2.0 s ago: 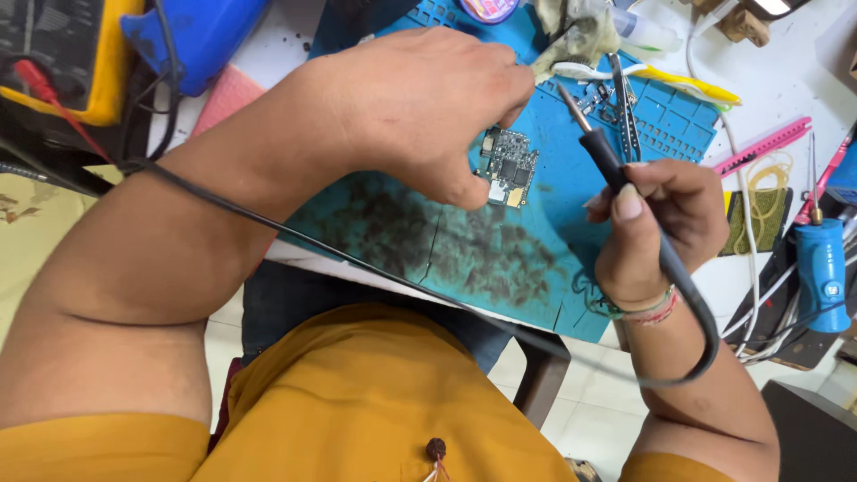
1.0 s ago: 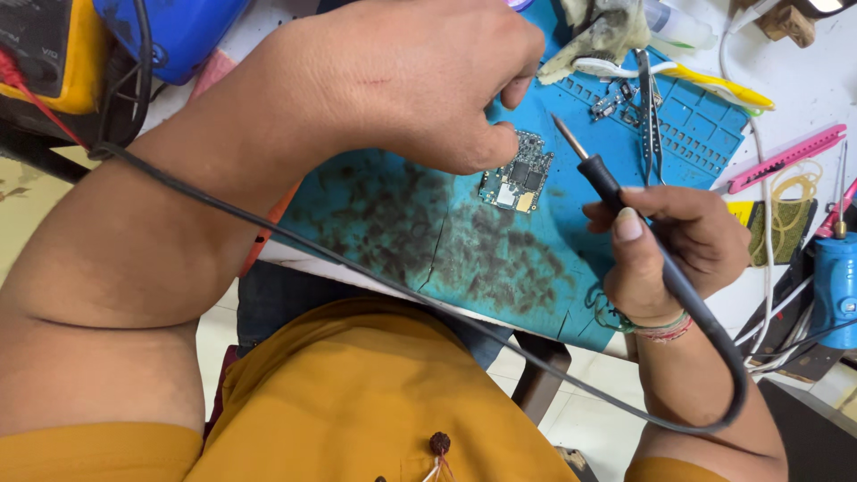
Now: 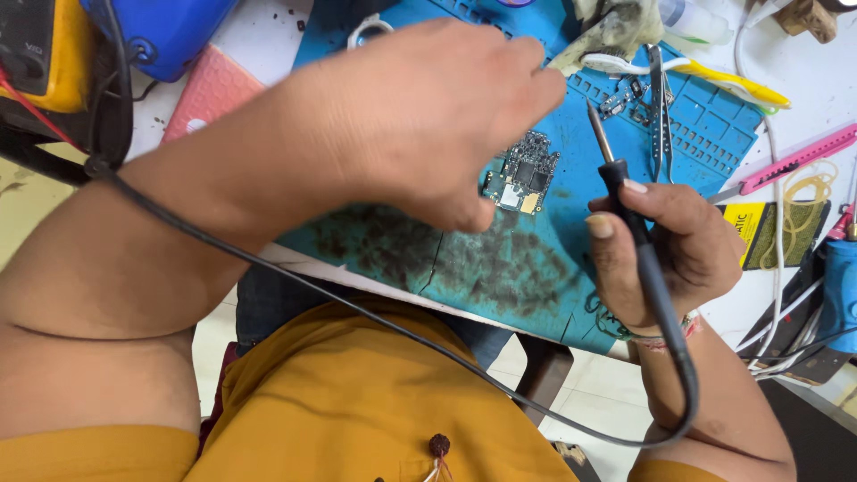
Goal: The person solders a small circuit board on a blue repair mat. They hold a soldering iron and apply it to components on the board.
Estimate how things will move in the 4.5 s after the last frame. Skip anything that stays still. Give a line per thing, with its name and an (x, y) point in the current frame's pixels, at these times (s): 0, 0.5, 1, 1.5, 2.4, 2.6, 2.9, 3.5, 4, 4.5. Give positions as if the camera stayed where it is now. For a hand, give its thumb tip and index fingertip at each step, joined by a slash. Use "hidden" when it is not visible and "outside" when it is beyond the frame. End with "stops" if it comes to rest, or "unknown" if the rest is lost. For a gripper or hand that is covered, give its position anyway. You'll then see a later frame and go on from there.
soldering iron with dark grey handle: (635, 225) (633, 253) (611, 271) (605, 269) stops
left hand: (480, 206)/(523, 101) (477, 209)/(508, 111) (484, 194)/(497, 117) (475, 191)/(464, 132) (479, 191)/(473, 125) stops
right hand: (608, 207)/(633, 193) (604, 216)/(620, 210) (580, 236)/(597, 236) (576, 235)/(592, 235) (569, 234)/(591, 233) stops

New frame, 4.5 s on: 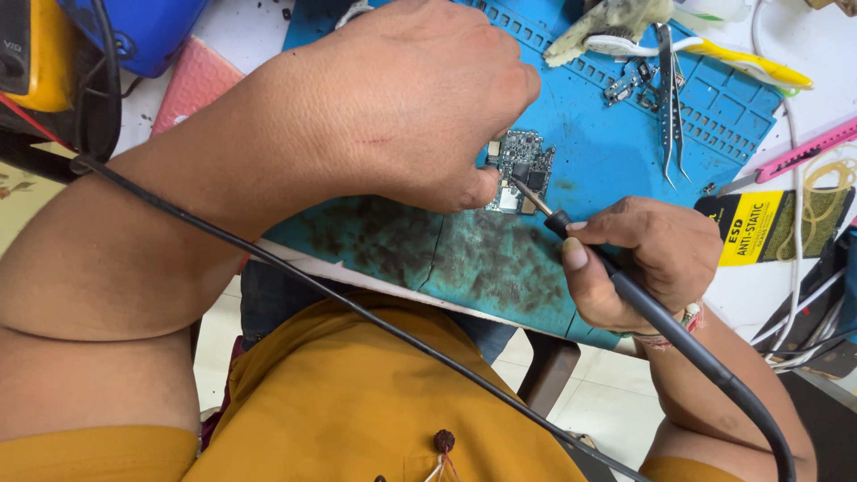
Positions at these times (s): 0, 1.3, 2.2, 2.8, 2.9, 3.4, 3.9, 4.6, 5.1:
soldering iron with dark grey handle: (608, 266) (607, 267) (600, 200) (629, 168) (632, 166) (667, 188) (678, 189) (655, 214) (630, 244)
small circuit board: hidden (518, 174) (517, 171) (506, 171) (507, 171) (501, 168) (492, 160) stops
right hand: (572, 233)/(591, 231) (570, 232)/(589, 232) (528, 211)/(581, 166) (553, 178)/(612, 133) (564, 167)/(620, 128) (601, 175)/(656, 146) (653, 210)/(686, 141) (633, 205)/(660, 172) (609, 213)/(614, 202)

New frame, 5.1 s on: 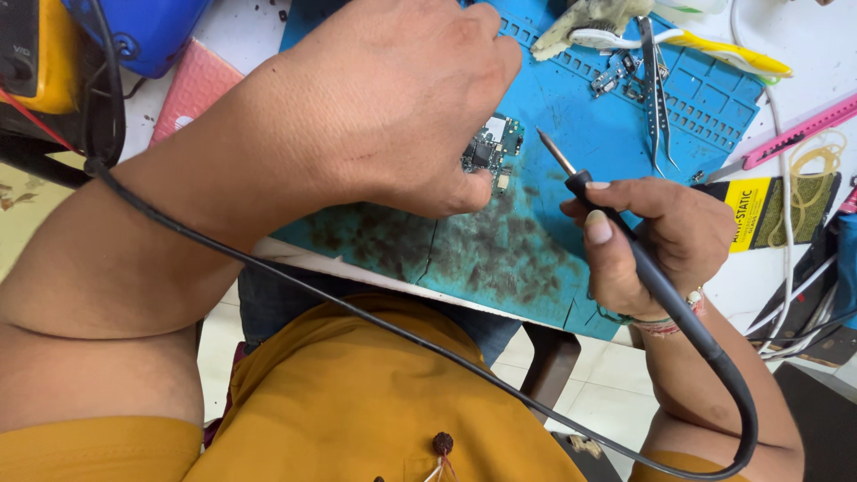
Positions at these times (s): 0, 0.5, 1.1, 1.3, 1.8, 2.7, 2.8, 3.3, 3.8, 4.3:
soldering iron with dark grey handle: (624, 234) (614, 249) (609, 252) (608, 250) (605, 254) (599, 255) (598, 258) (595, 261) stops
left hand: (475, 176)/(462, 81) (471, 168)/(463, 81) (467, 168)/(465, 78) (464, 165)/(464, 80) (462, 159)/(463, 83) (464, 162)/(463, 86) (465, 161)/(462, 88) (460, 154)/(461, 86) (462, 158)/(464, 87) (462, 163)/(466, 88)
right hand: (603, 203)/(608, 193) (580, 211)/(589, 207) (577, 218)/(586, 210) (575, 216)/(584, 209) (573, 222)/(581, 214) (569, 225)/(578, 215) (567, 226)/(579, 217) (563, 227)/(583, 225) stops

